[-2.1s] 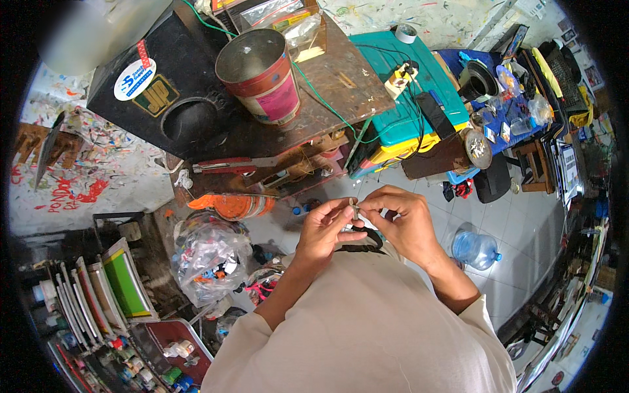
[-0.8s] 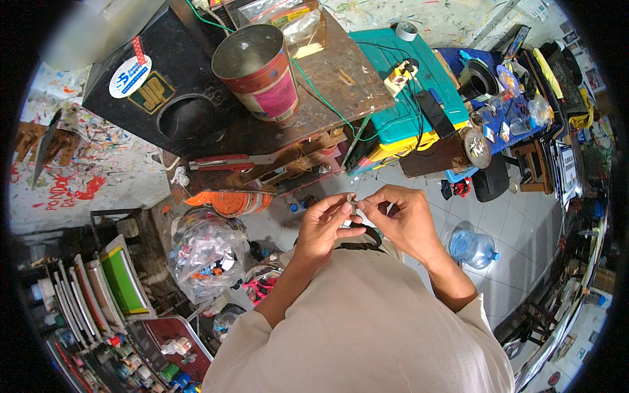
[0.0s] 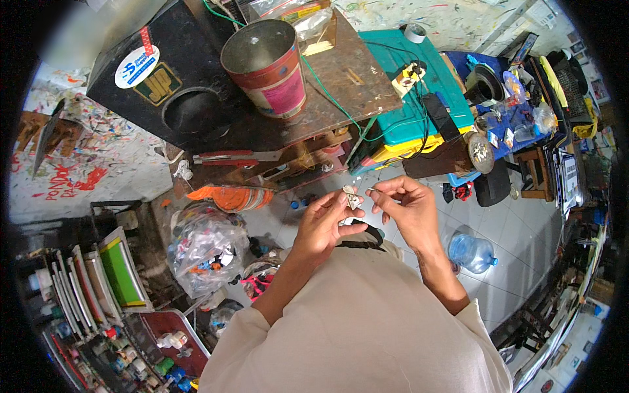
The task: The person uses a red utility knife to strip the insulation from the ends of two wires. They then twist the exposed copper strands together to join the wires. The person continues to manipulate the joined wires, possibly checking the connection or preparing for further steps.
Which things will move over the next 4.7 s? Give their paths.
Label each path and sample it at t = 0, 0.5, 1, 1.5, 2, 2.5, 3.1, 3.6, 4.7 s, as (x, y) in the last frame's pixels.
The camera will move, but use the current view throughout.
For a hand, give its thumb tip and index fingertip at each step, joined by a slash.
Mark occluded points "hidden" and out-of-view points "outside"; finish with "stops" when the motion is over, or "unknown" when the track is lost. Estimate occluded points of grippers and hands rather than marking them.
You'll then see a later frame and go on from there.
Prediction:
small white electrical connector with wire: (352, 196) (340, 191) (312, 181) (308, 177) (312, 179) (297, 162) (294, 158) (293, 158) (288, 157)
left hand: (341, 196)/(356, 192) (332, 192)/(343, 184) (307, 185)/(314, 178) (306, 180)/(311, 175) (306, 181)/(313, 175) (291, 168)/(292, 159) (285, 168)/(289, 157) (275, 169)/(285, 158) (272, 162)/(285, 154)
right hand: (376, 197)/(374, 190) (381, 191)/(370, 190) (323, 188)/(327, 186) (318, 178)/(324, 178) (319, 173)/(320, 168) (329, 120)/(330, 118) (320, 128)/(320, 129) stops

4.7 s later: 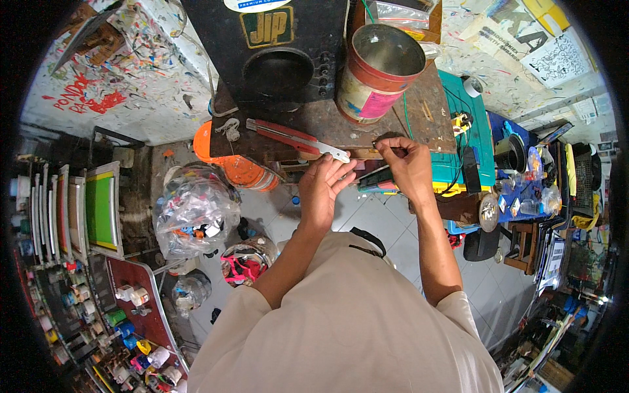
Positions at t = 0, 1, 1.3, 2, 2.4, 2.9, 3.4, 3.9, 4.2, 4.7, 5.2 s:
right hand: (383, 146)/(381, 145) (349, 157)/(349, 158) (348, 159)/(350, 157) (381, 151)/(373, 144) (362, 161)/(363, 158) (357, 165)/(357, 156) (353, 163)/(352, 156) (349, 160)/(346, 156) (348, 157)/(346, 154) (345, 153)/(350, 151) (340, 153)/(348, 150)

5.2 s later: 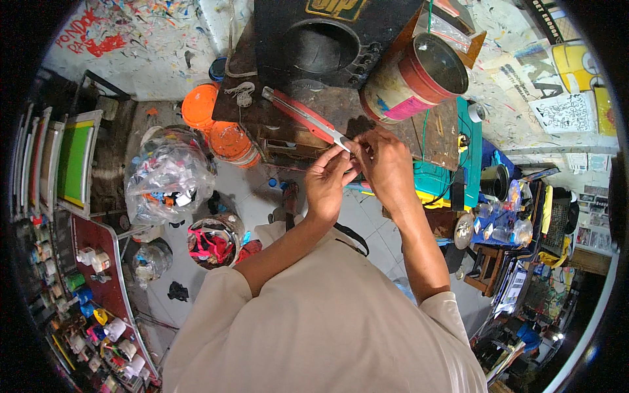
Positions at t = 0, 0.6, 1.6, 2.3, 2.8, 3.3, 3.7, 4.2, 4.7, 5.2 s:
left hand: (345, 155)/(348, 144) (346, 157)/(349, 148) (344, 157)/(347, 150) (342, 156)/(344, 150) (341, 157)/(342, 148) (342, 157)/(344, 148) (331, 157)/(343, 147) (329, 156)/(339, 148) (330, 159)/(338, 148) (337, 153)/(343, 151)
right hand: (354, 145)/(362, 144) (348, 149)/(361, 140) (357, 157)/(361, 143) (354, 156)/(359, 144) (354, 159)/(357, 144) (349, 158)/(356, 144) (376, 154)/(384, 155) (348, 168)/(353, 165) (350, 162)/(350, 163) (370, 162)/(369, 157)

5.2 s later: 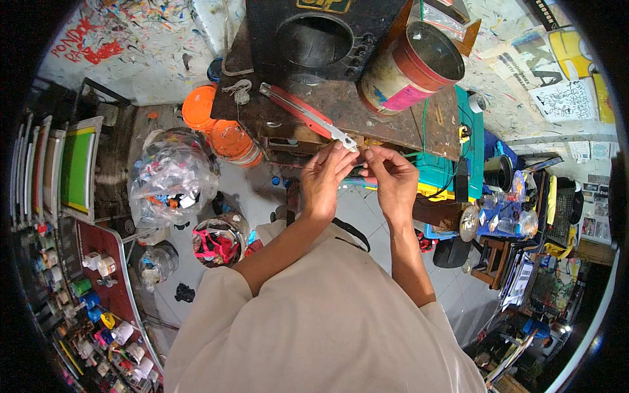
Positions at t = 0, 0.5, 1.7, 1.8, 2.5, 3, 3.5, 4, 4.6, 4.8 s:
right hand: (370, 154)/(369, 149) (362, 148)/(361, 140) (359, 152)/(357, 144) (359, 153)/(357, 144) (360, 165)/(355, 148) (364, 165)/(355, 147) (367, 162)/(360, 149) (364, 152)/(367, 140) (360, 149)/(358, 142) (360, 151)/(359, 142)

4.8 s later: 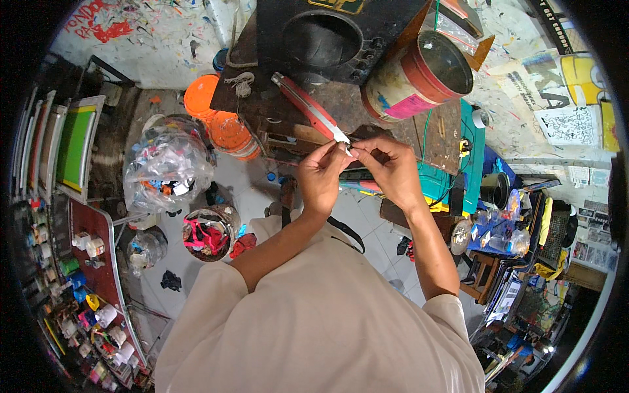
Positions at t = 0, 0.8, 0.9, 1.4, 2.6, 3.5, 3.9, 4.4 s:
right hand: (358, 155)/(357, 146) (365, 168)/(358, 150) (367, 167)/(359, 149) (375, 164)/(359, 151) (378, 160)/(358, 152) (361, 145)/(360, 153) (358, 147)/(358, 158) (357, 152)/(357, 153)

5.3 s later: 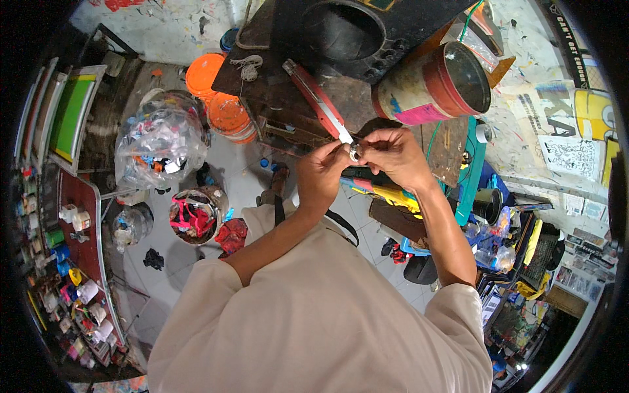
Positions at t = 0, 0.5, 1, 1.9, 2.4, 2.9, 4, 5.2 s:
left hand: (348, 148)/(350, 142) (348, 147)/(349, 142) (348, 146)/(349, 140) (347, 149)/(348, 141) (347, 149)/(347, 143) (346, 151)/(348, 144) (341, 152)/(344, 145) (344, 166)/(340, 146)
right hand: (361, 153)/(360, 153) (363, 151)/(361, 154) (366, 145)/(361, 151) (361, 157)/(352, 161) (356, 158)/(349, 161) (355, 157)/(349, 167) (362, 168)/(360, 153) (356, 164)/(356, 155)

